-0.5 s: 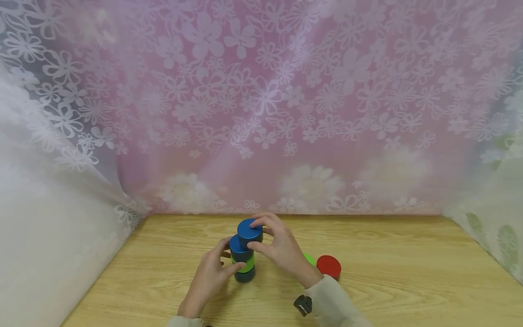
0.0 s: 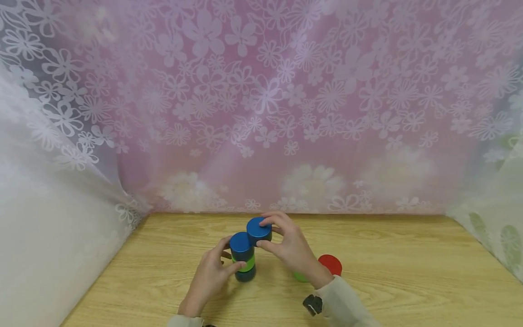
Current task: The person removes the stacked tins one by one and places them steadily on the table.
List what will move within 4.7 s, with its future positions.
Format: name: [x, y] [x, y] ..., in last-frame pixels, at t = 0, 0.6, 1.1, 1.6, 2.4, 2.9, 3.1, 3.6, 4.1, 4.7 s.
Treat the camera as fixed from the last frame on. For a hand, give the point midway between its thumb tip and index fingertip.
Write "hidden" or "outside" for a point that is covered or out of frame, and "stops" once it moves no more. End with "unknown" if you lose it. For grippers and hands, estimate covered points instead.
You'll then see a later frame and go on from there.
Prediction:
blue round tin: [259, 232] [271, 232] [276, 234] [284, 235] [295, 239] [303, 239] [306, 240] [314, 242] [321, 245] [327, 247]
right hand: [263, 235] [274, 234] [280, 237] [288, 238] [299, 241] [307, 242] [309, 242] [318, 244] [324, 248] [330, 249]

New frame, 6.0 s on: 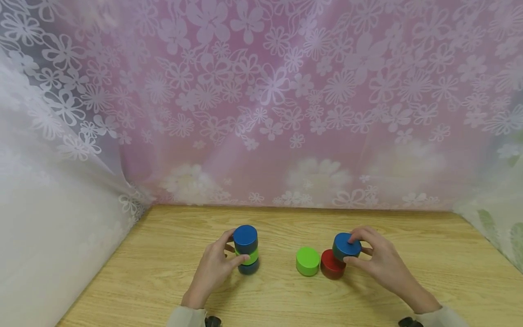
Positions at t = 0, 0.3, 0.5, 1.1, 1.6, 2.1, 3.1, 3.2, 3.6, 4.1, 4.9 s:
blue round tin: [346, 248] [349, 247] [352, 249] [357, 253] [360, 257] [359, 263] [359, 269] stops
left hand: [251, 242] [251, 242] [251, 242] [251, 242] [251, 242] [251, 242] [251, 242] [252, 243] [253, 247] [253, 254] [252, 255]
right hand: [350, 251] [353, 251] [356, 253] [362, 257] [364, 261] [364, 268] [359, 264] [355, 258] [335, 239] [315, 232] [277, 231]

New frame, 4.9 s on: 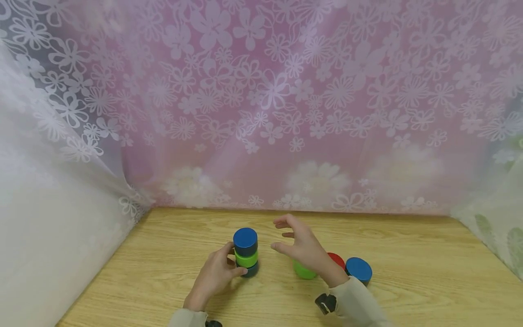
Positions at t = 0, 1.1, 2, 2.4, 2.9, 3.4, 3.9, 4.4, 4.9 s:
blue round tin: [246, 243] [246, 243] [246, 242] [250, 240] [257, 238] [268, 237] [282, 237] [293, 238] [302, 240]
right hand: [277, 233] [254, 238] [249, 243] [252, 243] [259, 242] [269, 241] [284, 241] [295, 241] [304, 243]

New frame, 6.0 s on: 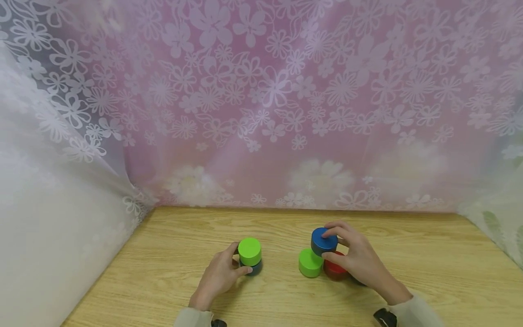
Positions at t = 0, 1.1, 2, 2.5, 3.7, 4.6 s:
blue round tin: [324, 243] [340, 246] [352, 247] [358, 250] [373, 254] [391, 264]
right hand: [325, 246] [342, 249] [353, 252] [359, 254] [375, 258] [394, 270]

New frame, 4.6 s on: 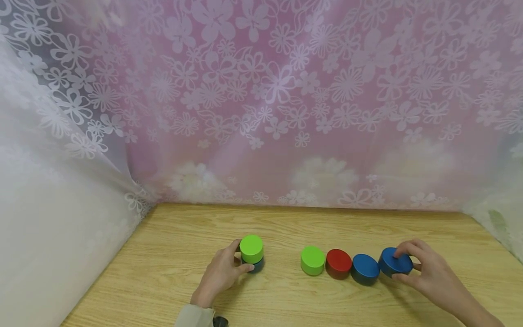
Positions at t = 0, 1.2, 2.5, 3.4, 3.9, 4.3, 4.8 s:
blue round tin: [365, 270] [355, 266] stops
blue round tin: [395, 263] [381, 270] stops
right hand: [398, 269] [382, 272] [315, 235] [275, 241] [263, 244] [257, 246] [254, 248]

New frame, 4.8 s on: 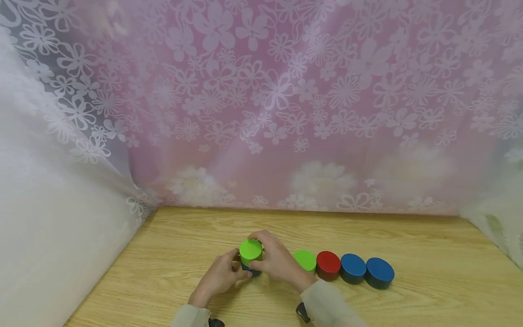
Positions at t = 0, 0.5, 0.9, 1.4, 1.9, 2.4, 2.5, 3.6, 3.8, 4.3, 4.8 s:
green round tin: [251, 253] [252, 253] [258, 251] [269, 247] [278, 248] [289, 248] [291, 248] [313, 248] [318, 248] [326, 249] [332, 250]
right hand: [253, 251] [252, 254] [257, 253] [269, 249] [277, 249] [288, 249] [290, 249] [312, 248] [316, 248] [323, 249] [331, 251]

